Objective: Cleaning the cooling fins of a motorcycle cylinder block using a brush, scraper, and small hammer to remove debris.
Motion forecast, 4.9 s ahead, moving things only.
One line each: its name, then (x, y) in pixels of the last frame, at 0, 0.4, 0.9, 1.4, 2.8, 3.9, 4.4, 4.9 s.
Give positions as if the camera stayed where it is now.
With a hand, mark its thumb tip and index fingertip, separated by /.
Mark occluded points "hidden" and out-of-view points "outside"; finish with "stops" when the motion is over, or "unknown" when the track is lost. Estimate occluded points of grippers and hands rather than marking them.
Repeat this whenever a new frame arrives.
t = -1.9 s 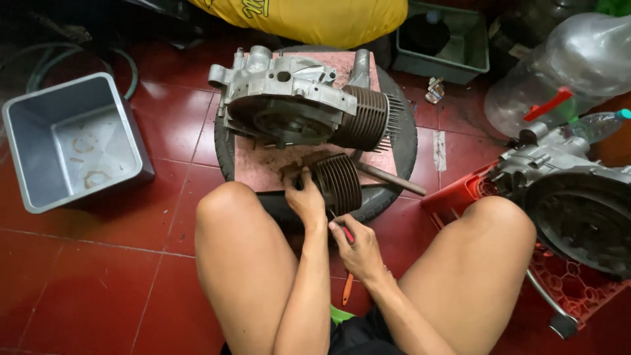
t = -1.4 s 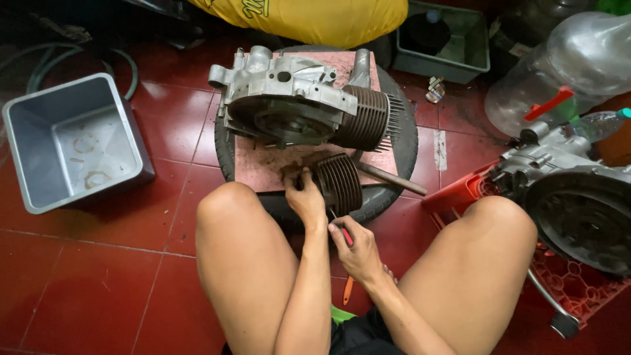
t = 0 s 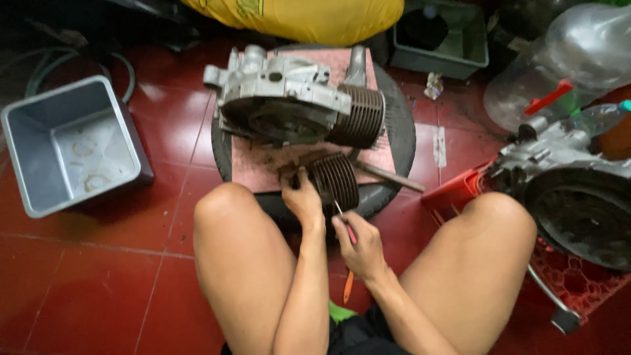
right hand: (336, 221)/(333, 224) (338, 225)/(337, 229) (334, 223)/(334, 227) (332, 233)/(334, 237) (341, 221)/(338, 225) (340, 219)/(335, 222) (338, 223)/(334, 226) (335, 225)/(334, 227)

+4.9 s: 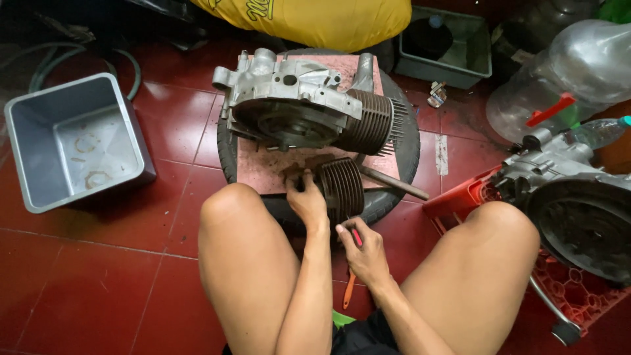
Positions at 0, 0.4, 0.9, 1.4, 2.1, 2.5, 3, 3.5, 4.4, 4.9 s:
red-handled scraper: (354, 232) (354, 232) (355, 233) (359, 230) (364, 222) (370, 222) (362, 228) (366, 223) (359, 228) (360, 230)
right hand: (340, 228)/(339, 231) (338, 231)/(337, 229) (343, 228)/(339, 232) (349, 224)/(344, 230) (354, 219)/(349, 225) (361, 217)/(355, 226) (353, 226)/(349, 233) (358, 220)/(354, 230) (349, 221)/(345, 228) (349, 221)/(344, 229)

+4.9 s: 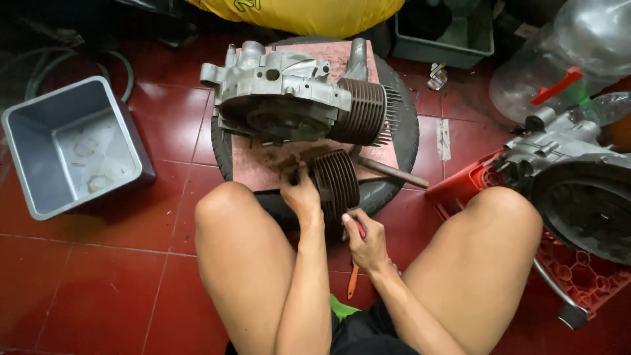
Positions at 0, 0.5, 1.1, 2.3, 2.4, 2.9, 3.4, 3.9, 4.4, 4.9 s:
red-handled scraper: (358, 225) (357, 222) (367, 221) (366, 222) (363, 223) (361, 221) (358, 231) (343, 242) (336, 230) (339, 229)
right hand: (347, 216)/(342, 224) (346, 213)/(342, 222) (359, 217)/(354, 228) (355, 211)/(349, 220) (354, 215)/(348, 223) (352, 213)/(346, 221) (349, 225)/(347, 234) (332, 241)/(329, 245) (326, 227)/(325, 233) (329, 226)/(327, 232)

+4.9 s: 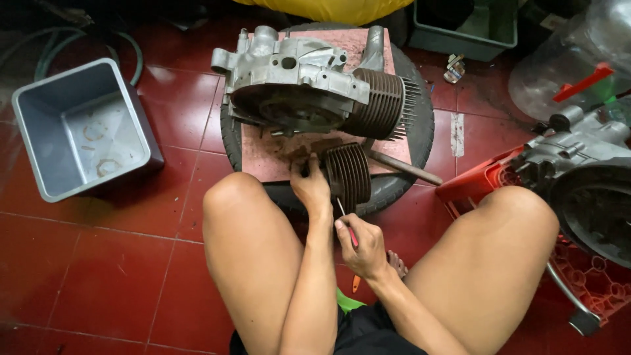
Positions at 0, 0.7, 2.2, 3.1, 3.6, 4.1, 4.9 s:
red-handled scraper: (349, 226) (343, 220) (363, 207) (341, 195) (349, 202) (341, 220) (340, 202)
left hand: (313, 154)/(306, 154) (313, 155)/(308, 157) (313, 156)/(304, 157) (313, 157)/(309, 158) (317, 154)/(311, 156) (311, 159)/(309, 160) (316, 166)/(310, 166)
right hand: (339, 222)/(337, 228) (334, 214)/(335, 219) (364, 194)/(361, 201) (327, 180)/(331, 179) (335, 201)/(335, 195) (325, 218)/(331, 213) (333, 194)/(331, 198)

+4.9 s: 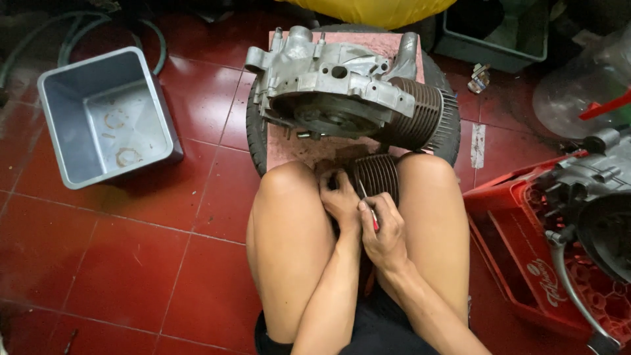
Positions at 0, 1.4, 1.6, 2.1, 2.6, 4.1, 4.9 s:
red-handled scraper: (371, 211) (378, 212) (381, 211) (379, 203) (368, 203) (363, 208) (359, 196)
small hammer: (421, 182) (421, 182) (421, 182) (421, 182) (421, 182) (421, 182) (482, 191)
left hand: (342, 171)/(335, 170) (341, 174)/(334, 170) (342, 172)/(335, 170) (343, 174)/(339, 172) (341, 173)/(336, 171) (373, 208)/(369, 200) (368, 195)/(370, 190)
right hand: (365, 203)/(362, 207) (368, 205)/(366, 210) (372, 202)/(368, 209) (371, 191)/(366, 201) (358, 191)/(359, 196) (457, 176)/(465, 156) (466, 211)/(474, 201)

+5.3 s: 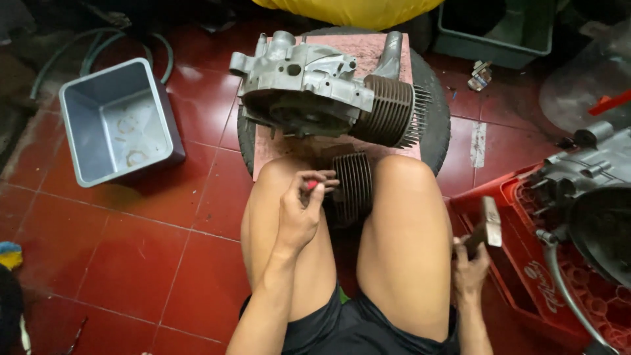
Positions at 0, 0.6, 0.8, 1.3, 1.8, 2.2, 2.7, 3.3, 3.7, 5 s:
red-handled scraper: (313, 184) (338, 209) (339, 207) (338, 208) (339, 211) (340, 212) stops
small hammer: (481, 233) (421, 270) (396, 273) (381, 243) (379, 246) (373, 250) (380, 245) (377, 258) (379, 249) (378, 252)
left hand: (321, 185)/(323, 184) (337, 216)/(346, 204) (334, 218)/(348, 204) (328, 221)/(348, 208) (327, 216)/(354, 206) (326, 220)/(354, 209) (337, 217)/(355, 213) (333, 217)/(356, 212) (335, 217)/(358, 215) (329, 222)/(350, 222)
right hand: (461, 242)/(462, 242) (395, 274)/(414, 253) (389, 267)/(381, 248) (379, 244)/(365, 236) (373, 248)/(360, 234) (376, 255)/(352, 242) (384, 244)/(359, 234) (364, 257)/(361, 246) stops

